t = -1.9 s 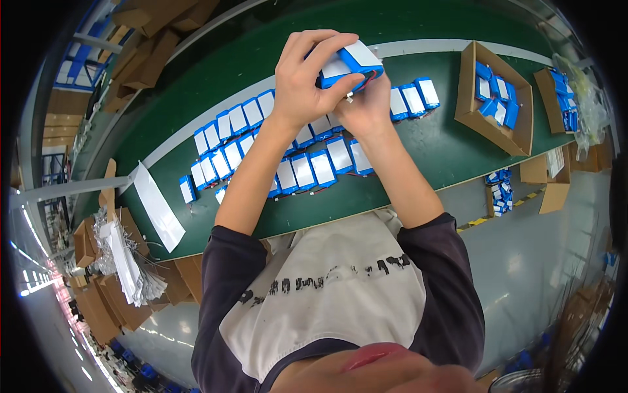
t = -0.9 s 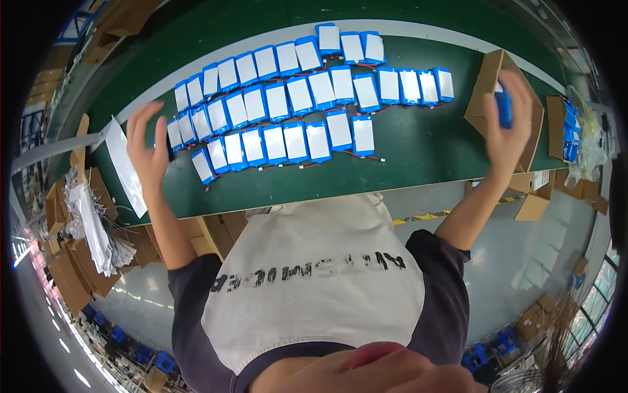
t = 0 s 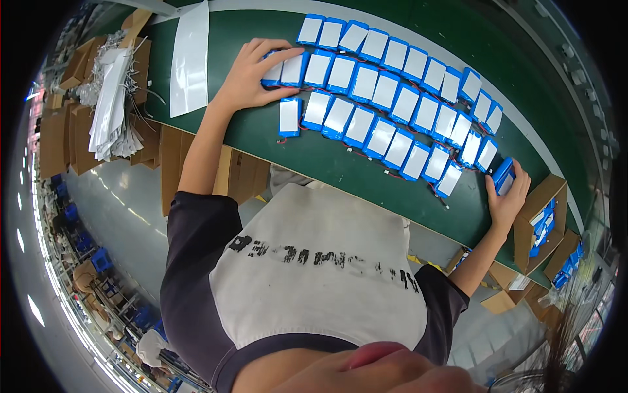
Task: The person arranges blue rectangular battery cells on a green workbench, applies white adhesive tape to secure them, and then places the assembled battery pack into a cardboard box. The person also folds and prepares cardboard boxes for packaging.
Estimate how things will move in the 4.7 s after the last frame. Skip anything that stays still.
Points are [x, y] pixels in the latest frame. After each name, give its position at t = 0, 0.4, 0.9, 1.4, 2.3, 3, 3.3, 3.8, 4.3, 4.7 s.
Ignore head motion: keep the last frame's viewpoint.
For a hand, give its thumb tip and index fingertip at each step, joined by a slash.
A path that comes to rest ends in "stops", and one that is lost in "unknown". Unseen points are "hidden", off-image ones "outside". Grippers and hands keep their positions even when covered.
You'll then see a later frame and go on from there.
bunch of blue battery cells: [283, 70] [271, 65] [442, 169] [539, 224] hidden hidden hidden hidden hidden hidden
bunch of blue battery cells: [503, 177] [500, 176] [429, 183] [521, 227] hidden hidden hidden hidden hidden hidden
bunch of blue battery cells: [302, 114] [302, 114] [302, 114] [302, 114] [308, 119] [319, 140] [321, 136] [432, 203] [512, 206] hidden
bunch of blue battery cells: [443, 172] [443, 172] [443, 172] [443, 172] [420, 178] [420, 172] [413, 171] [436, 160] [486, 218] hidden
left hand: [293, 88]/[300, 51] [280, 83]/[276, 43] [427, 206]/[461, 171] [337, 150]/[338, 93] [323, 145]/[333, 99] [323, 157]/[331, 118] [327, 154]/[337, 114] [412, 227]/[452, 214] [428, 239]/[475, 187] [319, 49]/[332, 22]
right hand: [485, 174]/[511, 157] [486, 174]/[510, 158] [481, 159]/[446, 116] [550, 279]/[564, 222] [398, 190]/[424, 159] [398, 182]/[429, 151] [392, 183]/[414, 144] [458, 207]/[452, 149] [538, 247]/[538, 188] [547, 206]/[567, 200]

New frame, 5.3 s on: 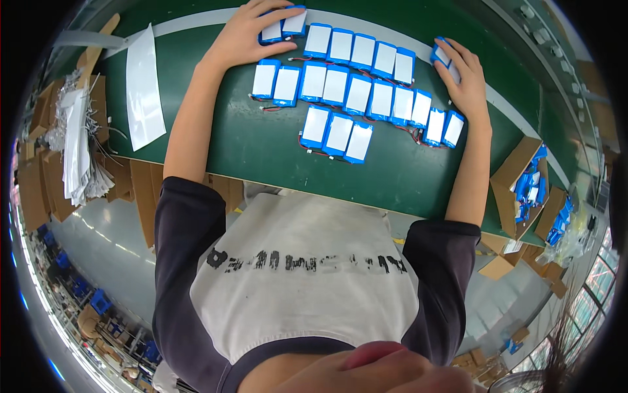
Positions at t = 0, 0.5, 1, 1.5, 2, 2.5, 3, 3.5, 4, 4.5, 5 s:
bunch of blue battery cells: [283, 25] [271, 11] [414, 150] [557, 223] hidden hidden hidden hidden hidden hidden hidden
bunch of blue battery cells: [446, 61] [490, 69] [420, 120] [557, 224] hidden hidden hidden hidden hidden hidden hidden
bunch of blue battery cells: [276, 83] [276, 83] [276, 83] [276, 83] [286, 85] [283, 95] [303, 96] [437, 158] hidden hidden hidden
bunch of blue battery cells: [444, 128] [444, 128] [444, 128] [444, 128] [420, 114] [429, 122] [424, 141] [420, 172] hidden hidden hidden
bunch of blue battery cells: [315, 127] [315, 127] [315, 127] [315, 127] [315, 127] [315, 127] [315, 127] [312, 133] [309, 138] [305, 140] [276, 109]
bunch of blue battery cells: [349, 139] [349, 139] [349, 139] [349, 139] [349, 139] [349, 139] [349, 139] [349, 139] [349, 139] [337, 138] [426, 132]
left hand: [290, 44]/[298, 11] [284, 29]/outside [406, 172]/[433, 143] [283, 98]/[288, 60] [300, 100]/[313, 60] [291, 110]/[300, 69] [302, 120]/[293, 61] [409, 201]/[444, 163] [324, 156]/[341, 111] [308, 162]/[320, 133] [301, 119]/[306, 79]
right hand: [434, 68]/[436, 43] [508, 63]/[500, 45] [451, 132]/[415, 97] [573, 238]/[580, 219] [400, 128]/[417, 86] [415, 129]/[427, 102] [463, 133]/[446, 100] [470, 154]/[453, 119] [535, 161]/[541, 150] [317, 161]/[332, 122] [407, 138]/[421, 104]

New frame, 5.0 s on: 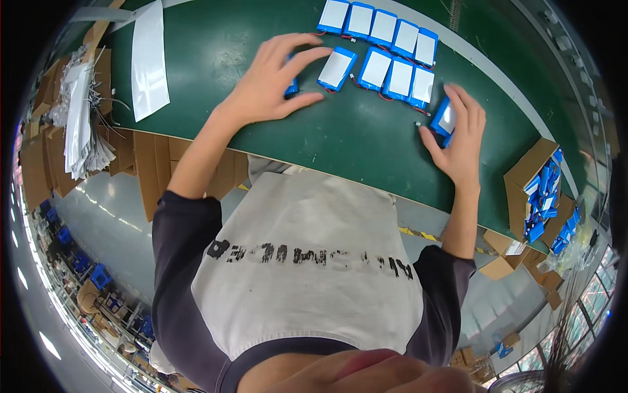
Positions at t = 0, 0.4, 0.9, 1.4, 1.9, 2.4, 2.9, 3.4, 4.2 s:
bunch of blue battery cells: [290, 81] [350, 80] [334, 87] [451, 138] [562, 247] hidden hidden hidden hidden
bunch of blue battery cells: [444, 120] [406, 100] [403, 106] [454, 105] [559, 233] hidden hidden hidden hidden
bunch of blue battery cells: [346, 19] [346, 19] [346, 19] [346, 19] [346, 19] [346, 19] [362, 25] [301, 47] [498, 140]
bunch of blue battery cells: [416, 43] [416, 43] [416, 43] [416, 43] [416, 43] [416, 43] [404, 34] [414, 59] [547, 247]
left hand: [315, 93]/[325, 51] [354, 102]/[374, 60] [333, 103]/[349, 64] [433, 158]/[474, 128] [392, 93]/[425, 59] [294, 31]/outside [372, 43]/[382, 9] [309, 66]/[308, 24] [471, 150]/[513, 120]
right hand: [424, 124]/[442, 90] [382, 116]/[397, 71] [389, 121]/[411, 83] [481, 125]/[446, 89] [568, 281]/[583, 244] [566, 169]/[577, 160] [389, 41]/[395, 15] [388, 68]/[399, 38] [548, 219]/[562, 235]

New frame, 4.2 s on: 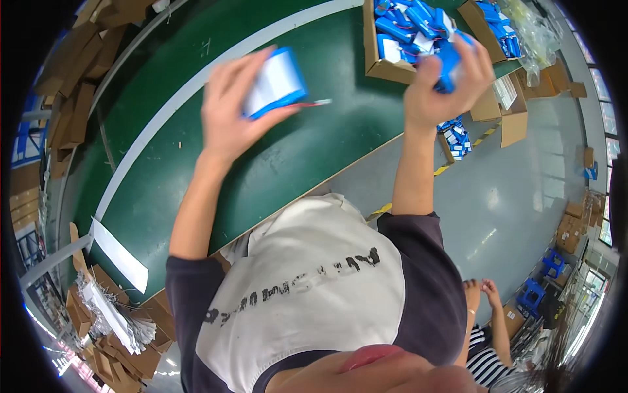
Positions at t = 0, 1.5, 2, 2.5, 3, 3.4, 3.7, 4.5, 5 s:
brown cardboard box: hidden hidden [111, 16] outside outside outside [156, 130] [185, 230] [153, 289]
flat cardboard lid: hidden hidden hidden hidden hidden hidden [134, 207] [176, 269] [211, 283]
left hand: [293, 109]/[273, 53] [273, 117]/[280, 96] [149, 194]/[143, 189] [143, 175]/[134, 171] [141, 177]/[135, 173] [141, 166]/[135, 162] [113, 221]/[112, 198] [161, 201]/[152, 200] [199, 217]/[189, 225]
right hand: [417, 46]/[448, 31] [406, 107]/[405, 107] [232, 108]/[220, 96] outside outside outside [188, 220]/[177, 222] [164, 171]/[166, 168] [182, 210]/[168, 216]

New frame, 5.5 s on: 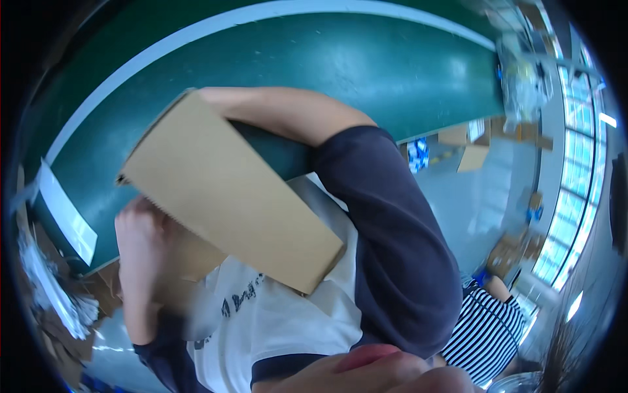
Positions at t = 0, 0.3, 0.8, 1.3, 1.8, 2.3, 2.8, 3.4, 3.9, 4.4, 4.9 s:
brown cardboard box: [235, 192] [262, 178] [223, 199] [225, 205] [235, 197] [257, 184] [264, 177] [249, 140] [229, 117] stops
flat cardboard lid: [186, 260] [189, 243] [175, 263] [173, 266] [174, 268] [178, 265] [177, 265] [130, 303] [136, 204] [134, 349] [87, 321]
left hand: [167, 215]/[160, 205] [173, 203]/[166, 201] [206, 214]/[195, 219] [235, 238]/[218, 229] [215, 231]/[204, 226] [230, 236]/[221, 229] [258, 252]/[249, 250] [99, 309]/[91, 314] [111, 257]/[105, 255] [153, 353]/[151, 354] [119, 326]/[117, 324]
right hand: [145, 167]/[134, 166] [179, 156]/[167, 158] [177, 162]/[167, 166] [175, 168]/[169, 173] [179, 181]/[176, 182] [181, 189]/[179, 189] [176, 195]/[177, 194] [349, 17]/[349, 20] [387, 62]/[389, 63] [238, 67]/[245, 64] [239, 58]/[248, 58]

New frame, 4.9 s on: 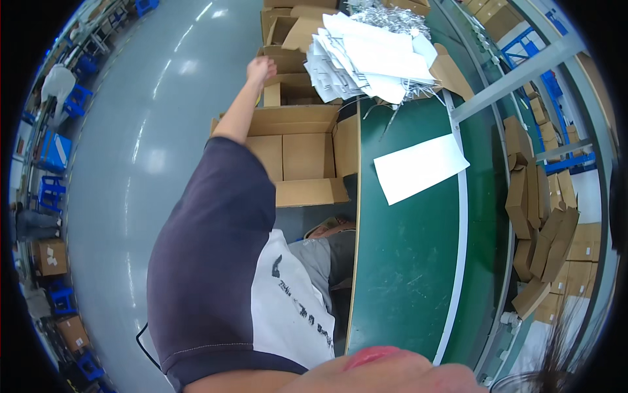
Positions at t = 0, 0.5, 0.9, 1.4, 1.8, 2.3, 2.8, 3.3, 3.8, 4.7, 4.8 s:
brown cardboard box with lid: hidden hidden [558, 247] [539, 278] [451, 350] [390, 326] [376, 329] [375, 373] [369, 379] stops
left hand: [266, 60]/[269, 57] [328, 206]/[336, 205] [382, 304]/[403, 300] [388, 282]/[400, 283] [398, 353]/[446, 334] [336, 325]/[332, 323] [422, 282]/[417, 264] [390, 322]/[391, 311] [378, 326]/[385, 314] [354, 332]/[359, 319] [352, 331]/[356, 322]
right hand: [418, 357]/[415, 360] [478, 350]/[480, 352] [555, 248]/[574, 245] [516, 330]/[534, 315] [437, 391]/outside [422, 334]/[445, 323] [436, 363]/[439, 349] [435, 338]/[415, 338] [433, 338]/[413, 339] stops

